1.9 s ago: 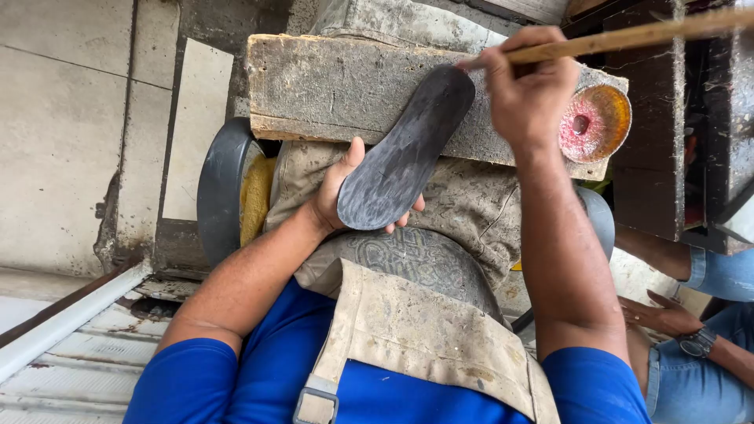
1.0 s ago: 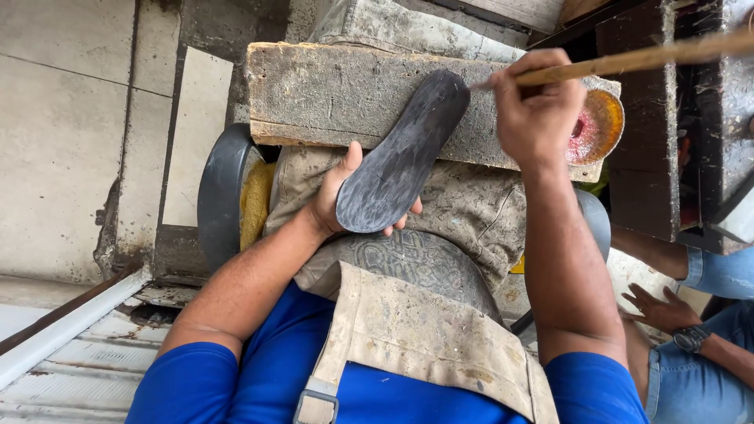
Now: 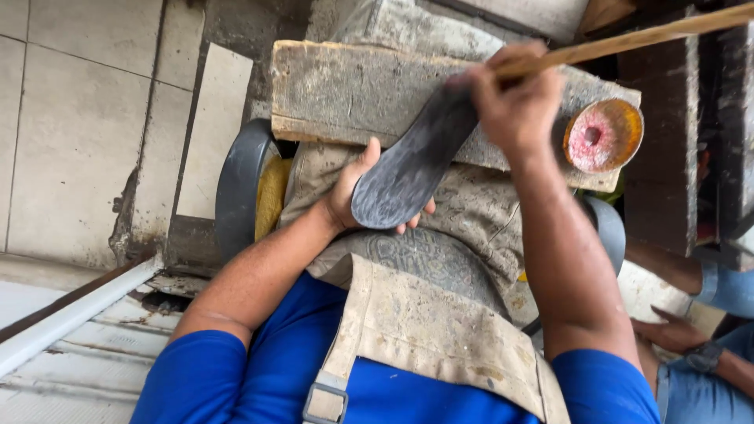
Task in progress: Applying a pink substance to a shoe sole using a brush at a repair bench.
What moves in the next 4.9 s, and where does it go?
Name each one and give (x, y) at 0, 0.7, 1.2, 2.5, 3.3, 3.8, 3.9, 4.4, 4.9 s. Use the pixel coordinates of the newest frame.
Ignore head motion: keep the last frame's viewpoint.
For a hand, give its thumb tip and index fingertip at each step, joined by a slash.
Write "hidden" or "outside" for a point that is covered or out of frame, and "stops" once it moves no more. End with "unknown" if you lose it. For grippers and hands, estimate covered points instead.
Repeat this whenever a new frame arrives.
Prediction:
dark gray shoe sole: (418, 154) (420, 151) (423, 148) (439, 147) (422, 139) stops
long wooden-handled brush: (619, 44) (640, 54) outside outside (606, 99) (637, 110) (608, 140) (619, 83) (627, 96)
left hand: (373, 140)/(433, 183) (372, 140)/(434, 181) (365, 137)/(438, 174) (385, 133)/(452, 165) (366, 130)/(433, 170) stops
right hand: (473, 64)/(495, 64) (510, 81)/(523, 81) (647, 117)/(667, 118) (652, 147)/(663, 147) (470, 124)/(484, 117) (505, 101)/(510, 106) (458, 144)/(468, 146) (473, 98)/(485, 99) (461, 115)/(472, 117)

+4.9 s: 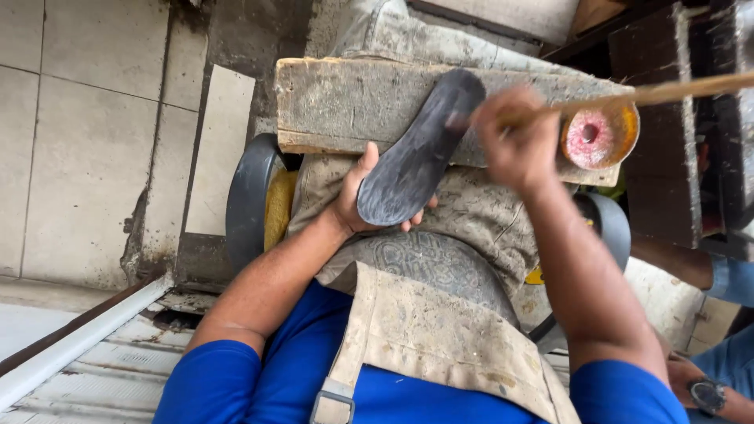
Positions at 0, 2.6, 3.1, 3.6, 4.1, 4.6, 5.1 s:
dark gray shoe sole: (421, 150) (426, 161) (440, 163) (409, 148) (434, 167) stops
long wooden-handled brush: (619, 99) hidden outside (573, 289) outside outside outside
left hand: (368, 141)/(432, 177) (377, 149)/(435, 192) (395, 156)/(443, 202) (353, 136)/(419, 190) (387, 156)/(443, 198) (387, 153)/(447, 181) (384, 161)/(443, 190)
right hand: (458, 124)/(469, 126) outside (663, 230)/(649, 211) (514, 242)/(518, 223) (645, 245)/(624, 245) outside outside

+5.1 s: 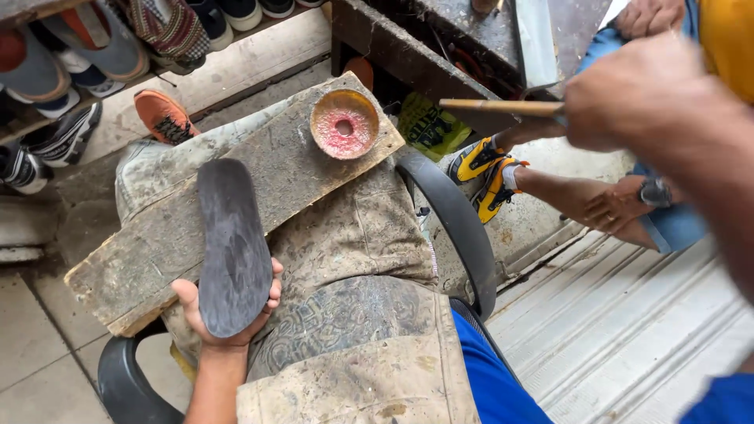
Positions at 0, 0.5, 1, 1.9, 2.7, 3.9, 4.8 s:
long wooden-handled brush: (530, 108) (537, 116) (529, 125) (559, 31) (298, 91) (320, 190) (379, 123)
left hand: (177, 285)/(263, 255) (177, 284)/(263, 251) (176, 285)/(261, 253) (177, 285)/(261, 249) (192, 284)/(265, 259) (190, 285)/(266, 257) (180, 289)/(258, 253)
right hand: (584, 122)/(607, 127) (584, 126)/(604, 138) (573, 136)/(595, 145) (574, 100)/(602, 104) (229, 161)/(227, 161) (270, 251)/(277, 262) (267, 136)/(255, 139)

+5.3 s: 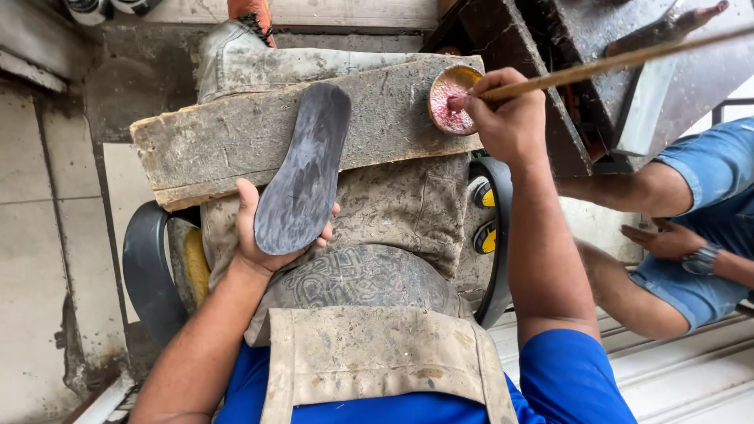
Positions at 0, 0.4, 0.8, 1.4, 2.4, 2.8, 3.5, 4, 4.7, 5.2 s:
long wooden-handled brush: (601, 67) (574, 88) (421, 115) (408, 81) (666, 183) outside (605, 153) (501, 150) (564, 156) (427, 50)
left hand: (238, 185)/(326, 184) (246, 179)/(321, 178) (242, 177)/(321, 187) (238, 174)/(317, 188) (250, 184)/(328, 186) (254, 183)/(331, 186) (250, 178)/(327, 192) (248, 177)/(323, 187) (256, 176)/(325, 193) (254, 188)/(323, 192)
right hand: (462, 98)/(474, 94) (475, 84)/(488, 97) (316, 173)/(327, 159) (337, 200)/(344, 186) (637, 224)/(691, 191) (673, 267)/(673, 258) (600, 232)/(599, 224) (533, 220)/(538, 217) (426, 158)/(443, 151) (325, 110)/(336, 105)

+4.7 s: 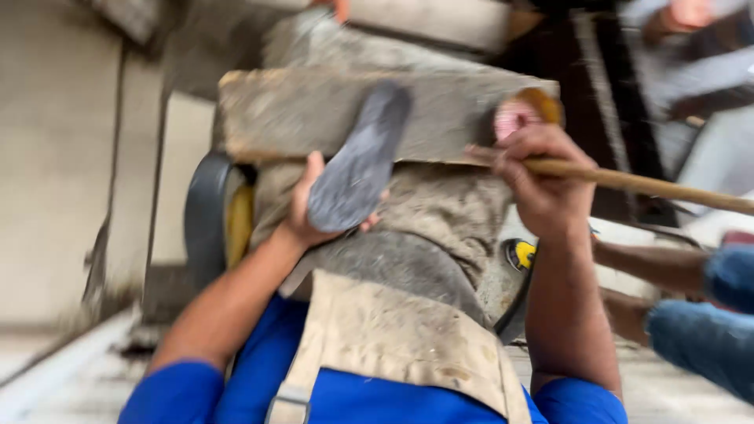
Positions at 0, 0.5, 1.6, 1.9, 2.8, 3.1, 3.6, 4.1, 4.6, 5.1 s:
dark gray shoe sole: (360, 159) (362, 163) (359, 165) (359, 163) (362, 159) (357, 160) (358, 154) (329, 137) (321, 115) (347, 183)
long wooden-handled brush: (630, 183) (512, 66) (522, 64) (511, 88) (492, 167) (486, 163) (655, 102) (636, 92) (688, 136) (583, 207)
left hand: (320, 152)/(378, 182) (316, 163)/(377, 181) (317, 162)/(376, 179) (317, 159)/(376, 178) (319, 161)/(376, 179) (321, 161)/(376, 178) (280, 163)/(368, 174) (323, 211)/(268, 129) (301, 148)/(280, 76) (298, 127)/(366, 123)
right hand: (492, 163)/(510, 159) (401, 104)/(414, 101) (382, 88)/(396, 85) (396, 85)/(406, 95) (382, 134)/(380, 151) (366, 118)/(373, 130) (530, 83)/(554, 83) (539, 109)/(552, 109) (571, 113)/(578, 112) (503, 210)/(524, 194)

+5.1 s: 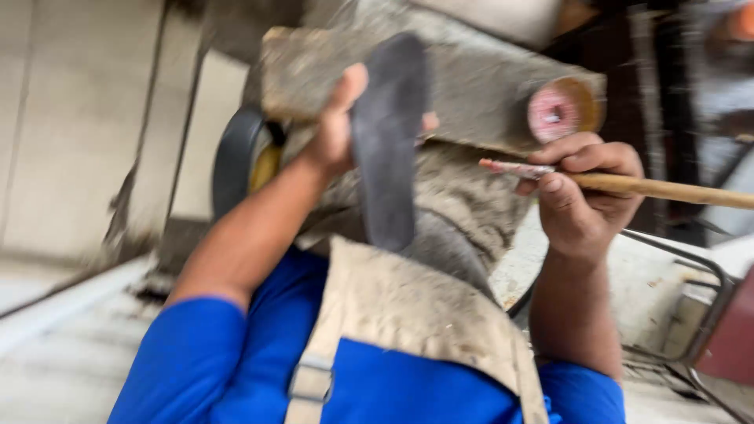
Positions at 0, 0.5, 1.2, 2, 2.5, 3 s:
dark gray shoe sole: (389, 139) (414, 155) (430, 159) (419, 163) (425, 163) (426, 166)
long wooden-handled brush: (636, 186) (566, 159) (592, 127) (536, 217) (558, 185) (615, 138)
left hand: (352, 71)/(418, 81) (387, 88)/(446, 116) (406, 88)/(461, 108) (397, 82)/(454, 139) (406, 96)/(455, 145) (408, 97)/(463, 141)
right hand: (550, 180)/(574, 168) (482, 152)/(487, 159) (508, 101)/(536, 110) (419, 160)/(434, 174) (452, 123)/(468, 154) (511, 96)/(510, 120)

